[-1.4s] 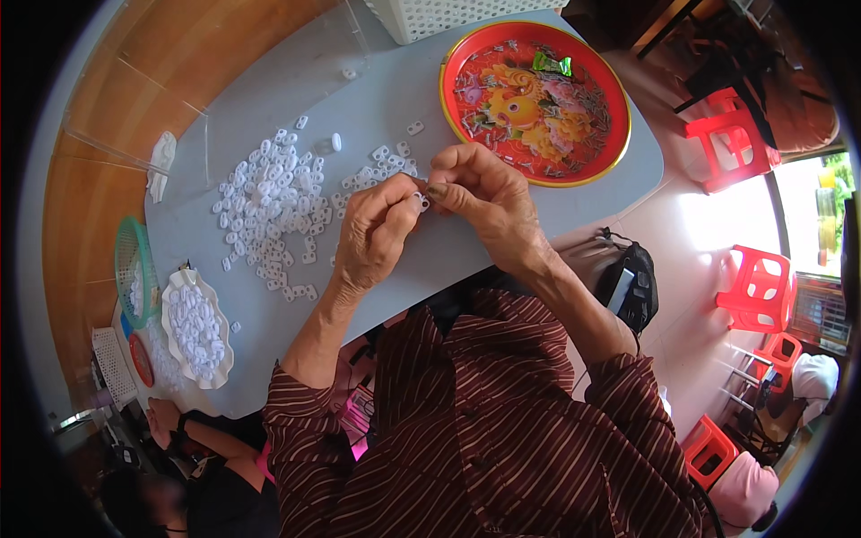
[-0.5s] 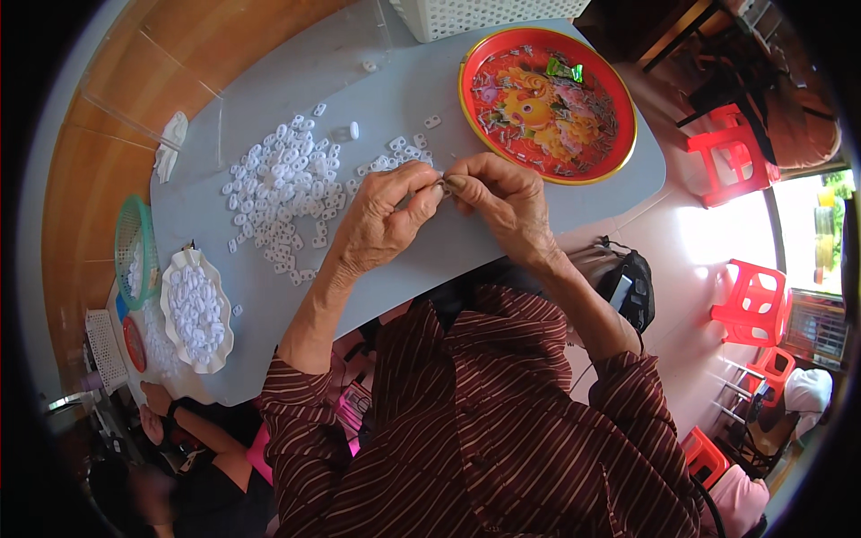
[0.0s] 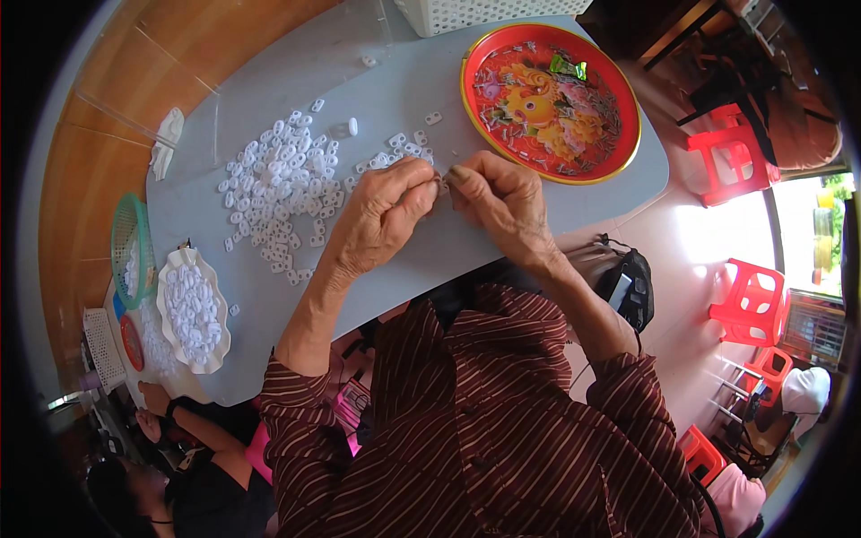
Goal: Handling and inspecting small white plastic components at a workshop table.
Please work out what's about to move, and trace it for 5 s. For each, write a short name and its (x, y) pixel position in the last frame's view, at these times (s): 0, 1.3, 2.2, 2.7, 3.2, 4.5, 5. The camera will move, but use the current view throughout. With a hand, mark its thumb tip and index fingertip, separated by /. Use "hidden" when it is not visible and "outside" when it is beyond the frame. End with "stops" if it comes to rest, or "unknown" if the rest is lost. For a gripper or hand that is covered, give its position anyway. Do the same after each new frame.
white plastic base piece: (443, 180) (438, 185) (444, 200) (451, 190) hidden (445, 209) (450, 211)
white oval plastic cap: hidden (377, 128) (431, 189) (440, 181) (445, 183) (444, 205) (448, 208)
left hand: (430, 191)/(424, 189) (373, 130)/(371, 133) (425, 175)/(424, 186) (435, 179)/(431, 190) (432, 184)/(430, 189) (427, 196)/(425, 200) (432, 203)/(440, 206)
right hand: (451, 180)/(454, 188) (449, 197)/(447, 183) (440, 210)/(442, 172) (449, 197)/(451, 168) (451, 197)/(450, 172) (436, 226)/(452, 200) (441, 222)/(459, 205)

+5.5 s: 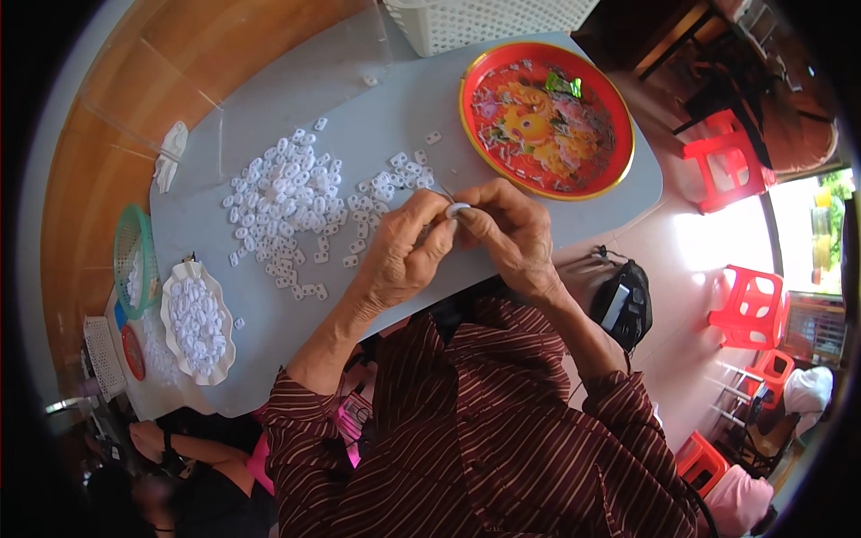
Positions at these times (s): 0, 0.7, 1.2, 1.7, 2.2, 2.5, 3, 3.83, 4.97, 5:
white plastic base piece: hidden hidden hidden (410, 172) (410, 187) (411, 196) (418, 200) stops
left hand: (450, 223)/(448, 218) (295, 155)/(330, 168) (370, 165)/(387, 179) (404, 174)/(409, 172) (409, 187)/(414, 193) (405, 193)/(414, 200) (408, 199)/(419, 207) (411, 202)/(422, 209) stops
right hand: (462, 211)/(459, 203) (434, 106)/(427, 104) (445, 134)/(448, 135) (428, 165)/(424, 162) (444, 177)/(443, 174) (561, 130)/(559, 127) (565, 134)/(558, 126) (544, 146)/(536, 139) (521, 149)/(519, 147) (518, 151)/(515, 149)

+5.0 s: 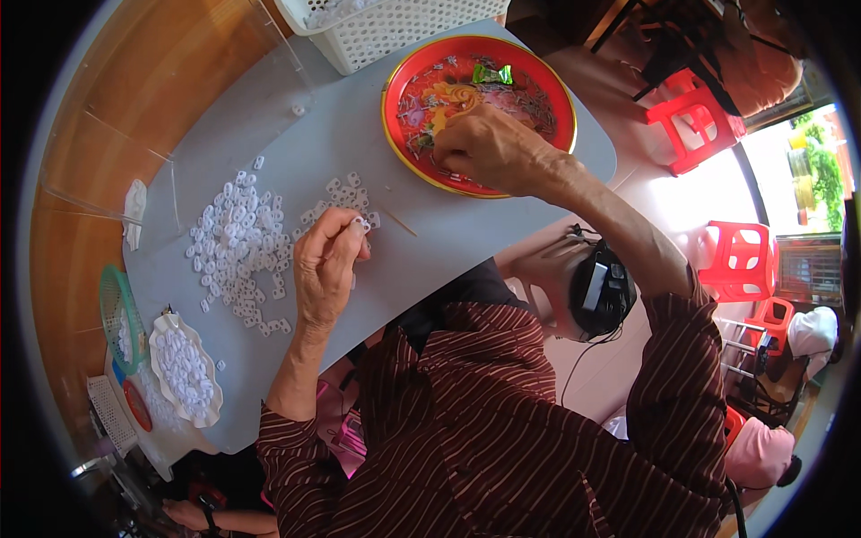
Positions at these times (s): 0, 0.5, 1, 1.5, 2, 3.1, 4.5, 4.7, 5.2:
white plastic base piece: (362, 225) (366, 226) (366, 223) (366, 221) (369, 224) (374, 220) (379, 216) (375, 213) (382, 208)
left hand: (353, 225)/(364, 229) (359, 228)/(369, 232) (357, 225)/(367, 232) (355, 221)/(368, 230) (361, 225)/(367, 231) (367, 223)/(372, 226) (377, 223)/(382, 224) (376, 222)/(378, 223) (260, 217)/(259, 218)
right hand: (450, 154)/(447, 152) (445, 156)/(448, 155) (471, 142)/(468, 137) (403, 201)/(393, 194) (385, 207)/(382, 184) (383, 215)/(383, 185) (387, 209)/(389, 211) stops

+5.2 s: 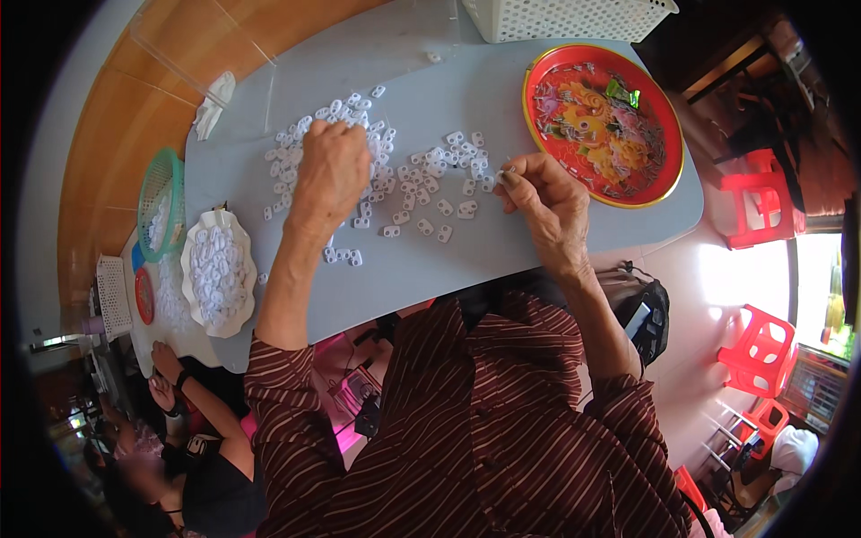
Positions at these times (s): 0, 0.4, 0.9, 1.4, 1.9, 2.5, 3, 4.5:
white oval plastic cap: hidden hidden (442, 141) (484, 168) (499, 169) (487, 179) (486, 181) (507, 175)
left hand: (361, 144)/(360, 145) (394, 135)/(397, 128) (440, 145)/(437, 139) (475, 157)/(482, 161) (491, 162)/(489, 159) (472, 163)/(469, 173) (473, 171)/(468, 182) (499, 187)/(497, 189)
right hand: (509, 177)/(506, 176) (507, 182)/(503, 179) (495, 190)/(493, 178) (498, 188)/(500, 163) (498, 186)/(503, 158) (489, 196)/(496, 158) (483, 200)/(490, 166) (518, 174)/(518, 161)

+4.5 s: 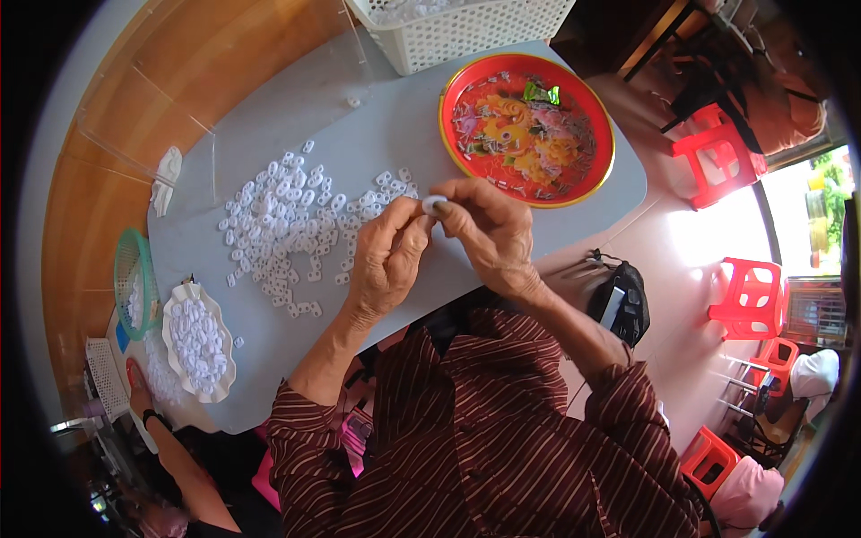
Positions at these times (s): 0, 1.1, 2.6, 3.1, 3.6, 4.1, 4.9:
left hand: (428, 217)/(428, 219) (449, 246)/(448, 244) (387, 182)/(387, 177) (401, 208)/(402, 194) (406, 214)/(405, 217) (407, 213)/(409, 216) (410, 211)/(412, 210)
right hand: (443, 201)/(441, 189) (471, 96)/(471, 94) (428, 227)/(424, 212) (424, 211)/(418, 195) (428, 209)/(426, 185) (424, 215)/(427, 182) (420, 208)/(432, 209)

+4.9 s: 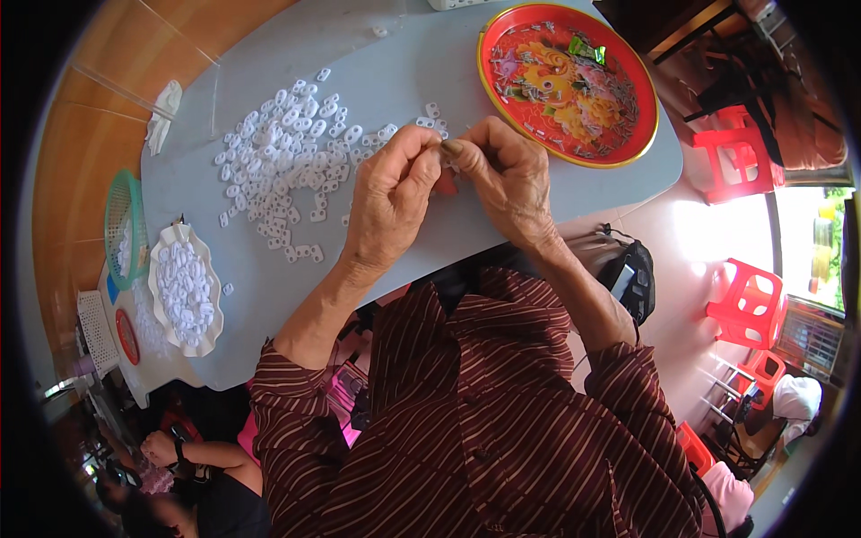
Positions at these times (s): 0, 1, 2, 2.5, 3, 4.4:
white plastic base piece: (443, 148) (456, 147) (448, 149) (459, 140) (452, 137) (456, 144)
white oval plastic cap: hidden hidden hidden (410, 124) (440, 129) (442, 127)
left hand: (438, 149)/(439, 149) (433, 149)/(439, 152) (351, 136)/(348, 129) (405, 127)/(404, 118) (429, 135)/(430, 124) (430, 120)/(441, 133)
right hand: (449, 147)/(460, 150) (458, 145)/(463, 152) (453, 158)/(457, 150) (468, 143)/(464, 137) (468, 142)/(464, 137) (456, 151)/(462, 131)

